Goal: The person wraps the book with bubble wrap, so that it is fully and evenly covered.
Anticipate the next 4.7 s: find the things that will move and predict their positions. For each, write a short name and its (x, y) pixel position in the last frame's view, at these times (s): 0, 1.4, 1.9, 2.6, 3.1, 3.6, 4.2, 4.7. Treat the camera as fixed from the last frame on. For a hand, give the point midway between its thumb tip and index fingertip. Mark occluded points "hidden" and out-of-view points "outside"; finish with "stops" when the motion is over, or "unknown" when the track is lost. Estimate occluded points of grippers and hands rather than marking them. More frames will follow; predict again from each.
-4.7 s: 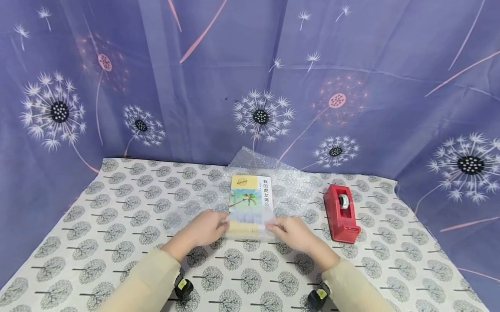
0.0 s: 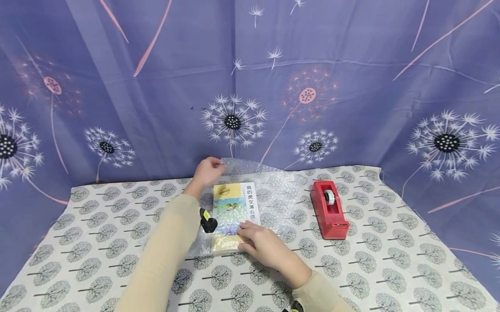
left hand: (225, 163) (234, 201) (235, 212) (239, 214) (238, 215) stops

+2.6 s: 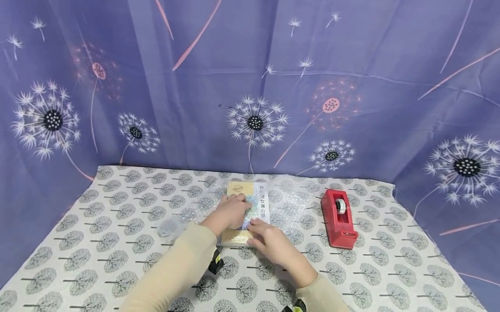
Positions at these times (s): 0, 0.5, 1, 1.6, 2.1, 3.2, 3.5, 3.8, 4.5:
right hand: (250, 233) (250, 233) (262, 204) (261, 192) (284, 181) (300, 187) (297, 179) (299, 185) (300, 187)

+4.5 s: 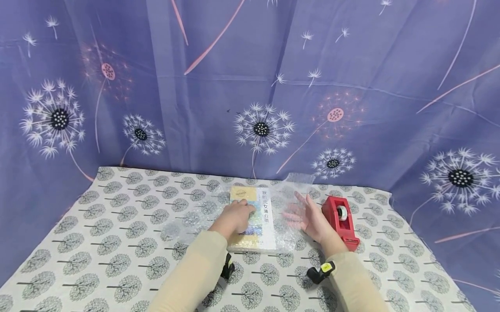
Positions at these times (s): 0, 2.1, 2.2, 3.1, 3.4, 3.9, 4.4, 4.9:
left hand: (250, 218) (261, 217) (261, 217) (253, 219) (252, 220) (259, 229) stops

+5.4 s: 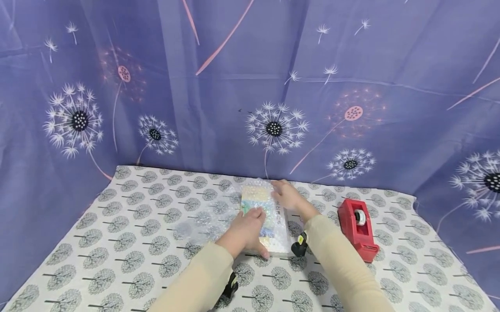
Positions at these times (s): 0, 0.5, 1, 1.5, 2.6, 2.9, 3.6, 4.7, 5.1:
right hand: (274, 186) (276, 186) (270, 186) (269, 185) (271, 185) (286, 201) (269, 218) (265, 213) (263, 213)

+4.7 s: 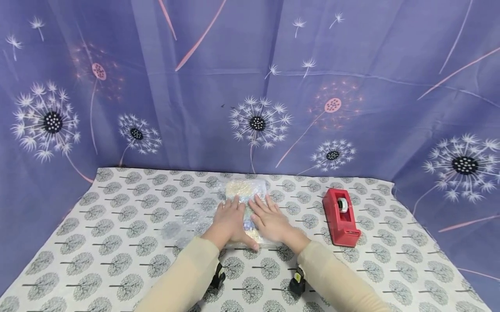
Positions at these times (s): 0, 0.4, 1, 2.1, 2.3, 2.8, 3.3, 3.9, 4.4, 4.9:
clear bubble wrap sheet: (237, 212) (237, 212) (236, 212) (235, 213) (236, 212) (237, 212) (237, 212) (239, 212) (245, 212) (248, 212)
left hand: (253, 223) (252, 220) (215, 211) (192, 202) (190, 197) unknown

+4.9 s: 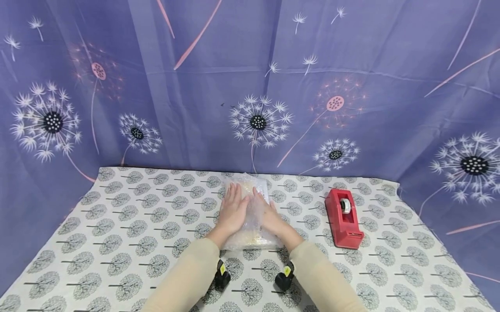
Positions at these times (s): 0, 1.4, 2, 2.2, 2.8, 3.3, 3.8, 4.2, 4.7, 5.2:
right hand: (254, 198) (263, 208) (265, 212) (266, 213) (268, 213) (274, 213) (283, 217) (296, 218) (314, 217) (339, 217)

